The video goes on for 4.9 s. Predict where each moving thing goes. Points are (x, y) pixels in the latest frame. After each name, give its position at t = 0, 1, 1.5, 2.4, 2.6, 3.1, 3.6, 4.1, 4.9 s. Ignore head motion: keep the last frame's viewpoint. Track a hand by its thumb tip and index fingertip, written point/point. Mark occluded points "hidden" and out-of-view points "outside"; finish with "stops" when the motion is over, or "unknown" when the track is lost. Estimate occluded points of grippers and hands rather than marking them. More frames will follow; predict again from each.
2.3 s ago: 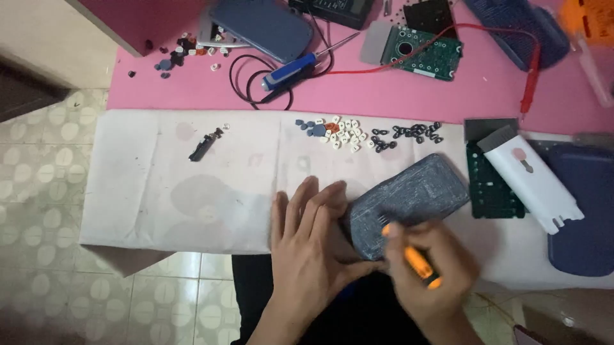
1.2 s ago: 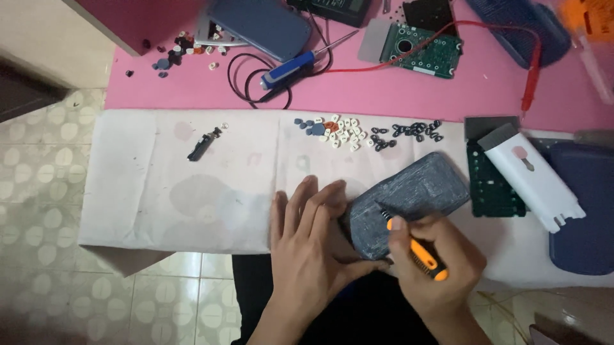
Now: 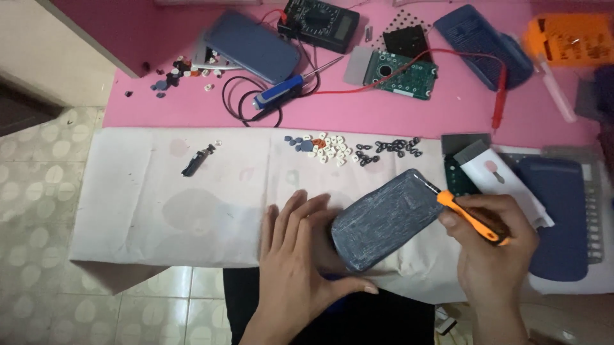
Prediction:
orange and black screwdriver: (465, 214) (439, 208) (436, 207) (430, 218) (430, 218) (415, 224) (412, 224) (410, 224) (403, 236)
left hand: (382, 289)/(335, 213) (390, 285)/(348, 205) (395, 283)/(348, 209) (390, 272)/(345, 213) (391, 272)/(345, 214) (391, 272)/(344, 212) stops
right hand: (443, 214)/(465, 203) (428, 212)/(437, 201) (425, 211)/(435, 202) (423, 214)/(424, 205) (426, 213)/(422, 205) (400, 228)/(403, 207) (398, 224)/(403, 212) (398, 222)/(403, 214) (390, 233)/(395, 220)

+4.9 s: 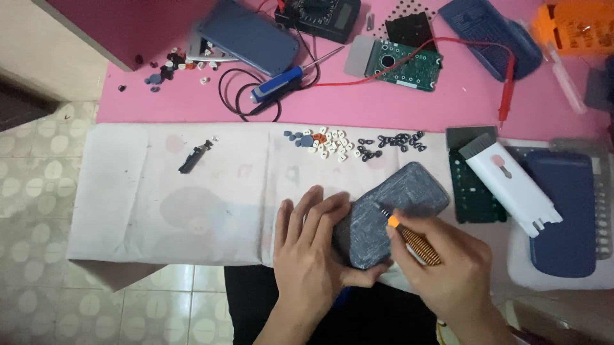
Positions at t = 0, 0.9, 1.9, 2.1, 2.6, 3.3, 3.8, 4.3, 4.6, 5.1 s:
orange and black screwdriver: (407, 234) (423, 223) (435, 215) (423, 213) (408, 227) (411, 232) (418, 228) (420, 224) (427, 220) (425, 221)
right hand: (393, 230)/(399, 218) (406, 220)/(415, 209) (408, 201)/(430, 214) (398, 199)/(418, 216) (384, 213)/(401, 227) (385, 221)/(403, 233) (394, 211)/(414, 231) (398, 208)/(414, 228) (407, 201)/(427, 227) (404, 202)/(422, 225)

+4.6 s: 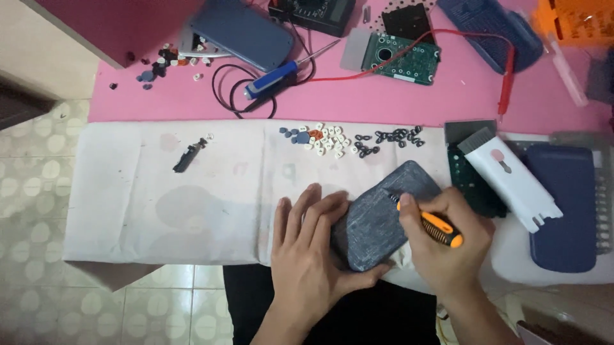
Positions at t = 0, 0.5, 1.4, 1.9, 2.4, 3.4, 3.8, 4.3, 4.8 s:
orange and black screwdriver: (425, 217) (423, 217) (420, 212) (420, 217) (413, 222) (419, 223) (459, 190) (457, 201) (453, 191)
left hand: (392, 266)/(346, 206) (393, 265)/(347, 207) (392, 265)/(345, 208) (393, 264)/(345, 207) (393, 265)/(346, 207) (392, 266)/(349, 205) (399, 287)/(347, 204) (343, 273)/(337, 276) (382, 278)/(396, 254)
right hand: (405, 198)/(425, 224) (402, 198)/(420, 221) (397, 195)/(418, 219) (399, 200)/(419, 222) (390, 206)/(406, 224) (396, 208)/(413, 228) (437, 175)/(444, 180) (433, 186)/(456, 204) (429, 169)/(453, 203)

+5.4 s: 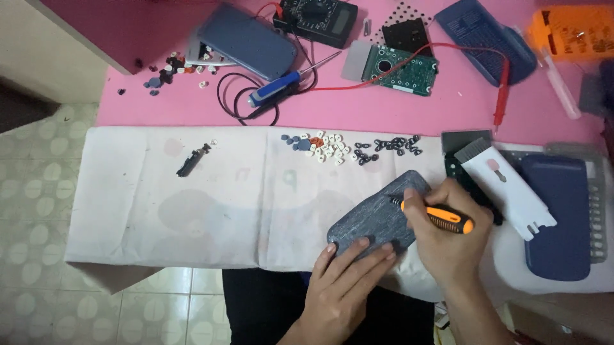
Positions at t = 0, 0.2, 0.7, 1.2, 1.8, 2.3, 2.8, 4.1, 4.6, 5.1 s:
orange and black screwdriver: (431, 213) (436, 211) (425, 213) (435, 206) (429, 211) (425, 209) (434, 208) (431, 205) (445, 208) (446, 192)
right hand: (410, 189)/(428, 216) (420, 187)/(429, 214) (403, 190)/(420, 214) (422, 181)/(434, 214) (409, 187)/(429, 218) (407, 186)/(427, 217) (413, 186)/(428, 215) (415, 182)/(432, 214) (423, 182)/(438, 212) (424, 178)/(433, 176)

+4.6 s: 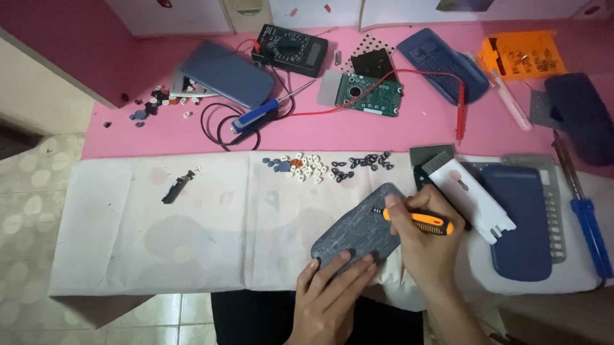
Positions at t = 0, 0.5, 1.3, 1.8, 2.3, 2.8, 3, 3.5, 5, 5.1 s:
scratched blue-gray calculator cover: (362, 232) (362, 234) (363, 233) (362, 232) (362, 232) (363, 231) (362, 232) (366, 230) (370, 255) (371, 255)
orange and black screwdriver: (413, 218) (411, 204) (404, 235) (401, 236) (400, 224) (384, 211) (397, 202) (426, 189) (463, 183) (463, 183)
left hand: (358, 285)/(372, 265) (356, 287)/(373, 267) (355, 287)/(371, 269) (355, 284)/(370, 268) (355, 285)/(373, 267) (354, 285)/(373, 266) (352, 283)/(373, 264) (353, 286)/(371, 267) (352, 314)/(369, 296) (356, 317)/(372, 294)
right hand: (391, 196)/(406, 223) (391, 192)/(399, 190) (386, 227)/(400, 236) (379, 229)/(392, 238) (384, 222)/(389, 222) (364, 221)/(366, 229) (371, 210)/(373, 218) (396, 188)/(400, 188) (481, 238)/(475, 196) (486, 231)/(483, 196)

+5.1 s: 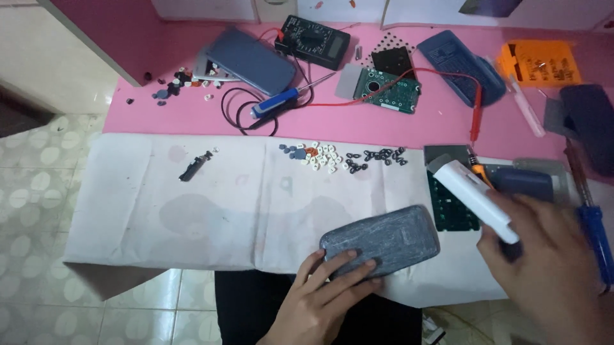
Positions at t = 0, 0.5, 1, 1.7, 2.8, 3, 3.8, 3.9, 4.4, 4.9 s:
scratched blue-gray calculator cover: (380, 243) (394, 224) (389, 226) (381, 234) (377, 244) (396, 253) (393, 268) (392, 270) (395, 269) (399, 268)
white cleaning brush: (474, 199) (464, 174) (404, 186) (381, 201) (349, 230) (416, 173) (354, 219) (342, 234) (337, 202) (323, 244)
left hand: (362, 301)/(379, 280) (385, 292)/(403, 268) (392, 287)/(406, 269) (385, 291)/(393, 278) (380, 292)/(392, 283) (398, 325)/(414, 299) (395, 331)/(413, 318) (396, 336)/(410, 321) (388, 333)/(406, 313) (386, 328)/(405, 317)
right hand: (493, 229)/(494, 194) (477, 190)/(499, 160) (390, 195)/(406, 161) (372, 207)/(384, 180) (352, 225)/(360, 197) (413, 171)/(437, 151) (353, 229)/(356, 198) (342, 241)/(340, 212) (346, 213)/(341, 178) (327, 259)/(323, 222)

